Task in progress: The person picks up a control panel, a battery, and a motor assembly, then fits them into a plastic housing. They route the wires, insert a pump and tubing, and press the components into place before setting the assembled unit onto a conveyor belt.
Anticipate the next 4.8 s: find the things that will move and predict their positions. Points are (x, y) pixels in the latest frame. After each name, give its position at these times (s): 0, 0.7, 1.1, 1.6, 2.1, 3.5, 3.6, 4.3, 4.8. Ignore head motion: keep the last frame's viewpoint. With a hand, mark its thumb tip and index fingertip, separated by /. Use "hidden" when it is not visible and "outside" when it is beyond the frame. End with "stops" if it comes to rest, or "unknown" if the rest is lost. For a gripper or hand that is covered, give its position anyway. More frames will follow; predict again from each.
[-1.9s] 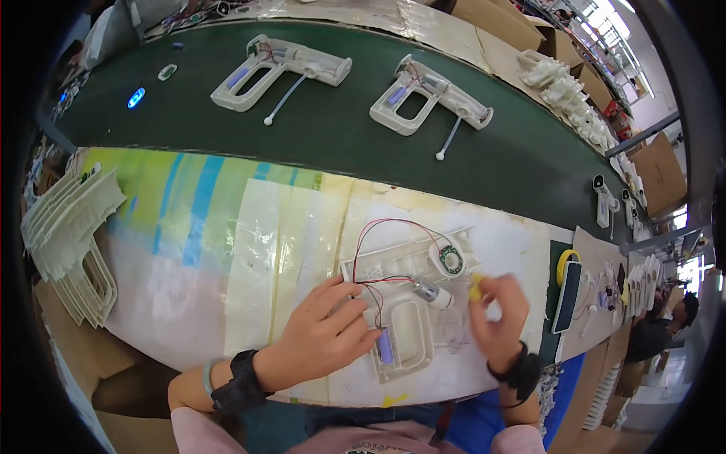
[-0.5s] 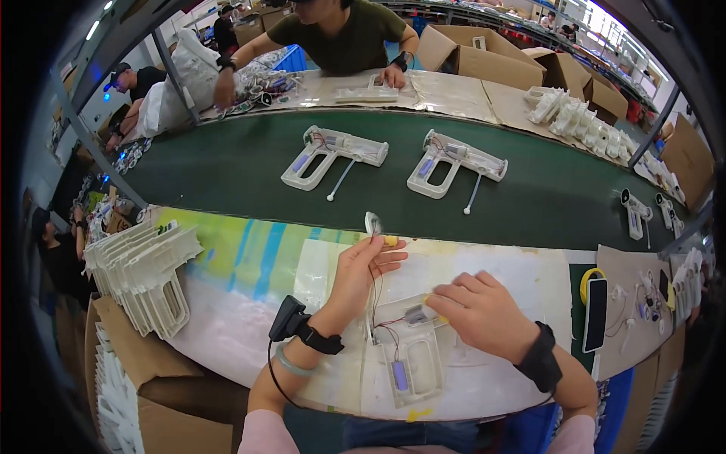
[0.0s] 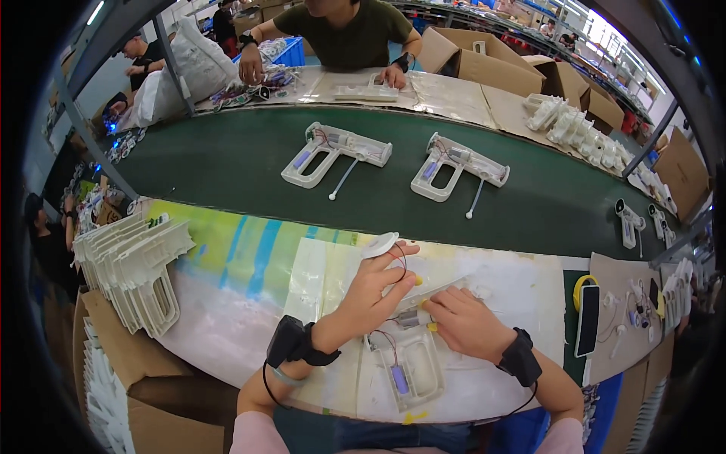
white plastic spray gun housing: (408, 344) (421, 356) (421, 356) (421, 356) (421, 356) (403, 361) (401, 360) (398, 369) (392, 369)
round wired control panel: (381, 244) (410, 284) (437, 387) (419, 374) (421, 365) (464, 279) (461, 278) (453, 268) (447, 278)
motor and pump assembly with tubing: (407, 317) (406, 319) (405, 322) (406, 315) (407, 310) (385, 304) (383, 305) (379, 306) (375, 305)
left hand: (412, 281)/(413, 281) (416, 310)/(419, 300) (398, 317)/(413, 309) (418, 316)/(424, 304) (422, 273)/(423, 264) (451, 292)/(447, 285) (448, 291)/(446, 283) (435, 297)/(431, 292) (438, 296)/(430, 293)
right hand: (444, 327)/(429, 307) (423, 299)/(428, 272) (437, 388)/(435, 374) (416, 386)/(418, 369) (426, 377)/(423, 363) (479, 291)/(479, 287) (478, 291)/(478, 286) (475, 282)/(476, 278) (470, 290)/(472, 289)

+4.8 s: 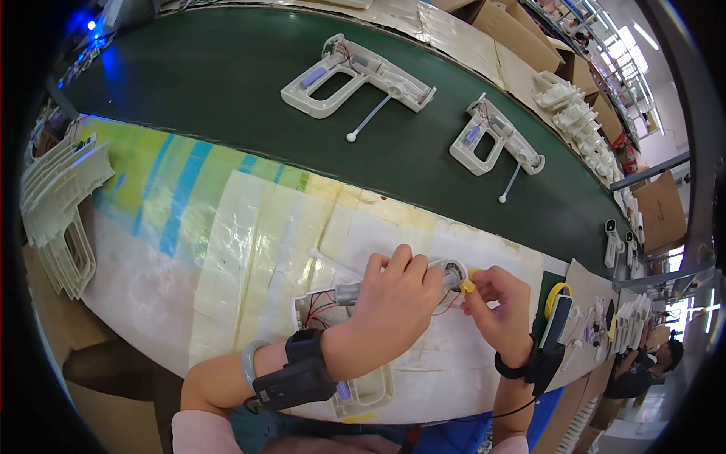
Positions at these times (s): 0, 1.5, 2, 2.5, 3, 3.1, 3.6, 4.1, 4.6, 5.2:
white plastic spray gun housing: (368, 384) (346, 382) (331, 379) (318, 315) (313, 311) (301, 312) (293, 323) (282, 314) (278, 320) (269, 310)
round wired control panel: (455, 275) (440, 272) (431, 274) (423, 282) (421, 284) (348, 257) stops
motor and pump assembly with tubing: (348, 293) (336, 287) (328, 283) (328, 286) (314, 277) (314, 277) (299, 283) (299, 266) (291, 280) (274, 276)
left hand: (432, 289)/(424, 285) (406, 295)/(412, 282) (397, 298)/(405, 285) (392, 306)/(398, 294) (315, 264)/(338, 232) (274, 258)/(288, 242) (282, 291)/(279, 270) (279, 275)/(272, 262) (263, 301)/(259, 290) (243, 288)/(237, 282)
right hand: (469, 286)/(472, 284) (456, 294)/(461, 295) (441, 302)/(453, 304) (445, 306)/(450, 308) (439, 305)/(445, 298) (436, 300)/(442, 281) (365, 319)/(366, 301) (345, 306)/(339, 288) (347, 317)/(332, 307) (313, 265)/(313, 250)

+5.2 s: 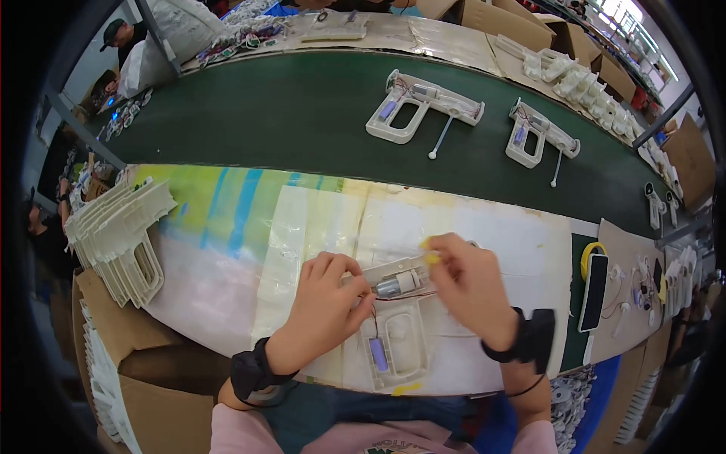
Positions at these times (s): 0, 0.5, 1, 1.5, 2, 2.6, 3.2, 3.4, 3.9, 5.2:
white plastic spray gun housing: (399, 312) (396, 346) (391, 335) (403, 293) (386, 305) (397, 292) (370, 300) (371, 293) (371, 287) (304, 81)
round wired control panel: (460, 256) (460, 256) (460, 256) (460, 256) (460, 256) (460, 256) (460, 256) (460, 256) (452, 251) (371, 64)
motor and pump assembly with tubing: (398, 284) (450, 275) (442, 270) (401, 277) (388, 277) (382, 276) (376, 275) (376, 275) (371, 270) (309, 72)
purple battery: (378, 354) (378, 354) (378, 354) (378, 354) (378, 354) (378, 354) (378, 354) (378, 354) (343, 335) (291, 105)
assembled white spray gun unit: (421, 102) (421, 102) (421, 102) (421, 102) (421, 102) (421, 102) (421, 102) (421, 102) (421, 102) (437, 92)
left hand: (370, 300)/(366, 296) (438, 293)/(439, 284) (421, 289)/(424, 279) (390, 304)/(397, 289) (373, 301)/(372, 294) (391, 290)/(391, 271) (337, 289)/(332, 277) (346, 285)/(347, 279) (309, 255)/(305, 240) (270, 230)/(261, 217)
right hand: (435, 268)/(429, 256) (469, 310)/(474, 280) (452, 301)/(448, 283) (445, 318)/(444, 291) (411, 328)/(419, 322) (397, 336)/(413, 327) (379, 331)/(402, 320) (374, 326)/(397, 315) (364, 332)/(378, 318) (360, 92)/(376, 79)

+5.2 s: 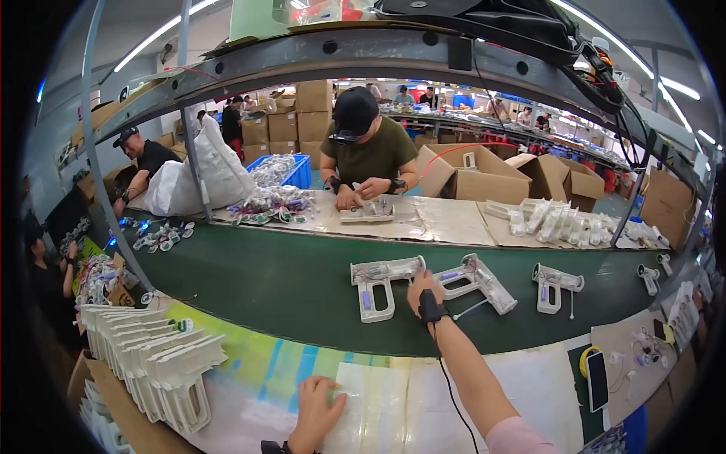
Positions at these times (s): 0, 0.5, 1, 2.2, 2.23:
motor and pump assembly with tubing: (378, 271) (392, 275) (392, 275) hidden hidden
assembled white spray gun unit: (472, 280) (481, 285) (493, 290) stops
left hand: (345, 399)/(336, 388) (340, 397)/(334, 388) (297, 376)/(290, 365) (426, 410)/(437, 393) (431, 415)/(442, 399)
right hand: (408, 284)/(419, 272) (456, 315)/(457, 296) (487, 348)/(492, 329) (636, 387)/(651, 377) (645, 402)/(658, 394)

